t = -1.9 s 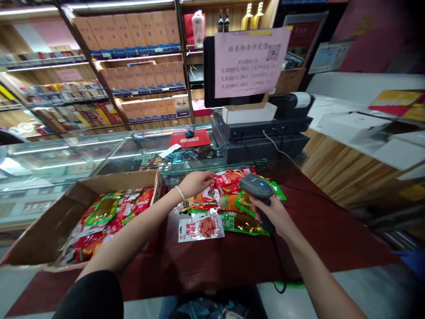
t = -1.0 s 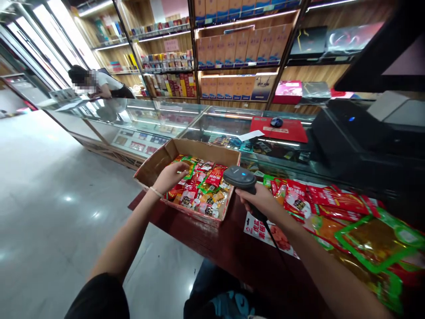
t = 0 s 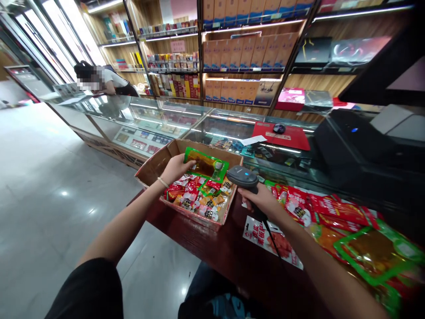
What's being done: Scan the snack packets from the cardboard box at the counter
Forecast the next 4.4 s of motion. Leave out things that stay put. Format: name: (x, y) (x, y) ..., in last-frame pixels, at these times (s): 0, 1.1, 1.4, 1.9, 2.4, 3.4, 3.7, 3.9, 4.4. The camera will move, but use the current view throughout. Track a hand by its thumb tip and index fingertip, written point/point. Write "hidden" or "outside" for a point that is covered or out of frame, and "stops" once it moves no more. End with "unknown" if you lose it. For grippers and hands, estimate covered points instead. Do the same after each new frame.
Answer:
black barcode scanner: (244, 179) (350, 252) (408, 281) outside outside (254, 185) (251, 179) (252, 178) (268, 185)
large green-edged snack packet: (206, 166) (299, 195) (315, 210) (360, 209) stops
long red snack packet: (217, 179) (217, 179) (217, 179) (217, 179) (217, 179) (217, 179) (221, 177) (220, 176) (219, 169)
left hand: (196, 162)/(193, 164) (294, 205)/(293, 197) (316, 212)/(314, 206) (363, 207)/(368, 208) (337, 191)/(334, 186) (212, 189)/(216, 180) (217, 190)/(224, 176) (219, 192)/(224, 180) (210, 165)/(207, 166)
right hand: (237, 189)/(243, 193) (336, 261)/(338, 266) (388, 284)/(383, 292) outside outside (247, 194)/(253, 202) (244, 189)/(250, 193) (245, 189)/(251, 194) (259, 196)/(265, 206)

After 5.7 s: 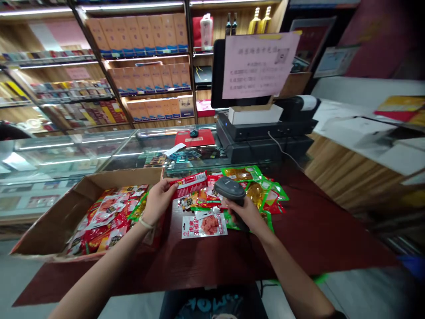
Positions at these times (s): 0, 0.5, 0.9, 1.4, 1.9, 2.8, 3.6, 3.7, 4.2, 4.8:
black barcode scanner: (231, 191) (291, 200) (286, 199) (268, 195) (214, 188) (161, 187) (180, 194) (186, 196) (208, 201) (237, 209)
long red snack packet: (190, 184) (242, 192) (243, 194) (233, 224) stops
green-edged snack packet: (137, 209) (137, 209) (137, 209) (137, 209) (137, 209) (152, 199) (151, 180) (156, 178) (175, 175) (197, 212)
left hand: (179, 184)/(180, 181) (238, 187)/(235, 188) (232, 192)/(232, 191) (210, 178)/(210, 174) (139, 189)/(140, 185) (147, 213)/(146, 206) (145, 192)/(143, 192) (150, 190)/(147, 189) (168, 190)/(166, 188) (191, 222)/(187, 210)
right hand: (225, 200)/(228, 202) (283, 207)/(283, 214) (278, 206)/(279, 213) (260, 203)/(263, 208) (207, 200)/(213, 203) (156, 198)/(166, 199) (175, 210)/(183, 209) (181, 210)/(186, 208) (203, 217)/(205, 213) (231, 221)/(236, 228)

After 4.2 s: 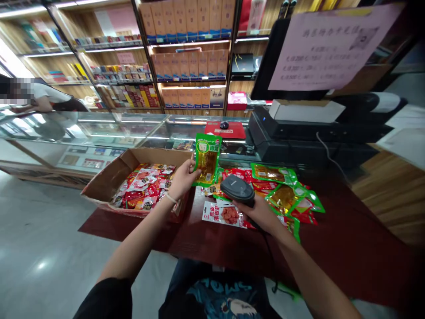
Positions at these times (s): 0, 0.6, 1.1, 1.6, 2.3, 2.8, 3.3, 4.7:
black barcode scanner: (239, 190) (266, 206) (250, 192) (201, 174) (169, 165) (170, 164) (203, 173) (276, 204)
green-edged snack packet: (207, 159) (219, 200) (219, 206) (213, 211) stops
small clear and orange snack packet: hidden hidden hidden hidden (148, 176) (150, 171) (167, 165) (242, 208)
left hand: (200, 171)/(198, 169) (213, 207)/(211, 195) (218, 199)/(219, 187) (158, 182)/(162, 175) (146, 184)/(147, 179) (149, 173)/(148, 177) (166, 163)/(167, 162) (236, 202)/(239, 199)
right hand: (233, 203)/(234, 200) (257, 215)/(261, 223) (242, 201)/(248, 208) (193, 184)/(202, 190) (165, 175)/(172, 174) (165, 172)/(174, 174) (196, 185)/(202, 187) (267, 211)/(270, 217)

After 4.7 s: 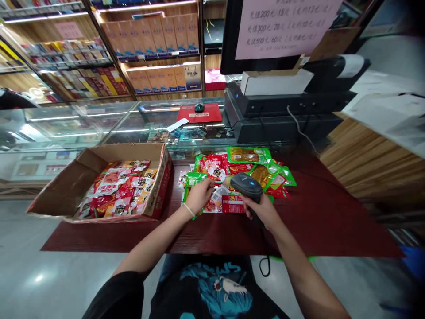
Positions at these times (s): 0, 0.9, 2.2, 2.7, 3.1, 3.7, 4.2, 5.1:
black barcode scanner: (247, 187) (147, 165) (141, 164) (177, 164) (209, 162) (257, 166) (245, 166) (150, 162)
white packet with dark snack: (110, 182) (110, 182) (104, 168) (137, 165) (160, 163) (201, 181) (191, 192) (191, 192)
left hand: (212, 189)/(215, 187) (107, 187)/(110, 182) (64, 172)/(77, 173) (102, 165)/(113, 164) (135, 162)/(142, 163) (198, 166)/(196, 170) (194, 159)/(196, 157) (126, 177)/(128, 173)
right hand: (239, 196)/(243, 200) (142, 178)/(155, 178) (135, 178)/(150, 178) (173, 179)/(183, 180) (202, 176)/(210, 178) (249, 175)/(255, 184) (236, 175)/(244, 181) (145, 173)/(156, 173)

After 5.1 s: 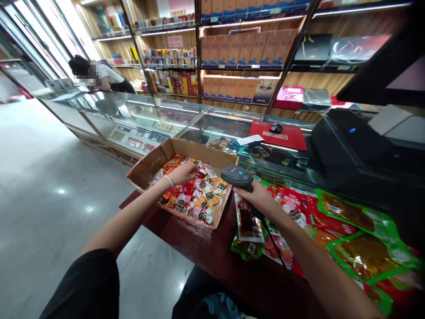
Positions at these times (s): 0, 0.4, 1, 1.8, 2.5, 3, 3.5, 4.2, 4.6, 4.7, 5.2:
black barcode scanner: (238, 178) (228, 177) (243, 184) (271, 201) (273, 199) (308, 213) (397, 263) (368, 240) (269, 193) (251, 189) (210, 170)
small clear and orange snack packet: (207, 170) (207, 170) (208, 164) (214, 178) (219, 168) (248, 178) (289, 233) (277, 238) stops
left hand: (196, 177)/(198, 174) (199, 189)/(206, 184) (204, 164)/(204, 167) (215, 189)/(216, 178) (225, 171)/(225, 168) (260, 182)/(258, 177) (289, 235)/(288, 232) (286, 216)/(284, 211) (202, 187)/(202, 185) (192, 186)/(192, 185) (182, 200)/(189, 195)
right hand: (232, 189)/(239, 192) (222, 188)/(230, 188) (236, 196)/(243, 200) (262, 216)/(267, 215) (265, 212)/(270, 206) (301, 229)/(297, 219) (379, 268)/(375, 274) (350, 249)/(347, 256) (260, 207)/(266, 210) (243, 201)/(250, 203) (207, 185)/(212, 182)

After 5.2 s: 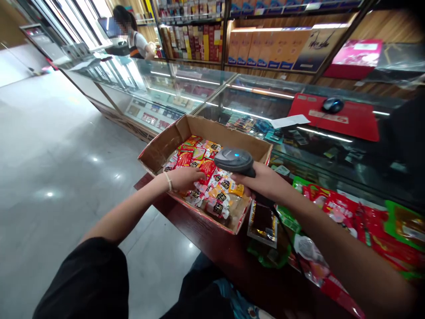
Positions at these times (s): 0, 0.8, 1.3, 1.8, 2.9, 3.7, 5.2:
black barcode scanner: (236, 162) (245, 163) (360, 240) outside outside (230, 169) outside
small clear and orange snack packet: hidden (201, 163) (268, 189) (338, 254) (335, 251) hidden hidden
long red snack packet: hidden hidden (181, 169) (181, 169) (181, 169) (181, 169) (299, 224)
left hand: (196, 190)/(204, 184) (205, 169)/(203, 166) (269, 216)/(264, 188) (330, 275)/(329, 242) (314, 254)/(332, 248) (188, 169)/(182, 157) (283, 213)/(286, 200)
right hand: (230, 181)/(236, 177) (238, 176)/(247, 182) (330, 257)/(330, 262) outside outside (220, 184)/(230, 187) outside/(388, 318)

